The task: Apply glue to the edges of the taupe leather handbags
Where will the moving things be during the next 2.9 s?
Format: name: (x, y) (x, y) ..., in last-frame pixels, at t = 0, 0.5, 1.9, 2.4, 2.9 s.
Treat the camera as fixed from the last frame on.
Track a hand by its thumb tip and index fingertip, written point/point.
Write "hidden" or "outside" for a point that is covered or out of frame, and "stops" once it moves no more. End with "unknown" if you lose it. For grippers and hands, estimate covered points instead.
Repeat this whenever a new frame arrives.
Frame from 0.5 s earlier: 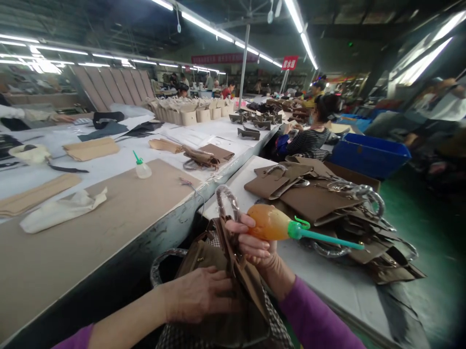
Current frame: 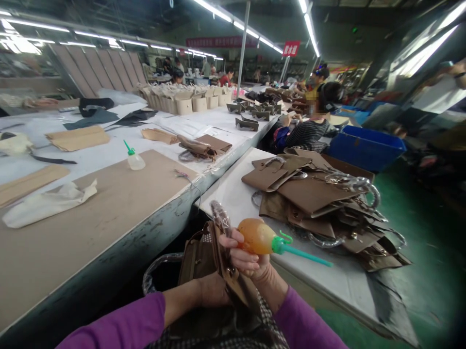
amber glue bottle with green nozzle: (258, 238) (279, 245) (275, 225) (254, 248) (258, 252)
taupe leather handbag: (217, 281) (226, 285) hidden (201, 255) (209, 261)
right hand: (250, 224)/(245, 241) (267, 234)/(266, 245) (279, 215)/(262, 222) (255, 227)/(244, 242) (263, 232)/(242, 242)

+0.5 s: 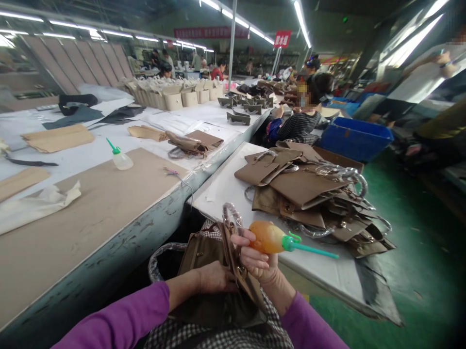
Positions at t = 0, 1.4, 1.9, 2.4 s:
amber glue bottle with green nozzle: (268, 238) (264, 218) (243, 241) (245, 246)
taupe leather handbag: (218, 279) hidden (188, 253) (197, 257)
right hand: (256, 227)/(255, 238) (268, 208)/(250, 216) (243, 221)/(232, 236) (250, 225)/(230, 237)

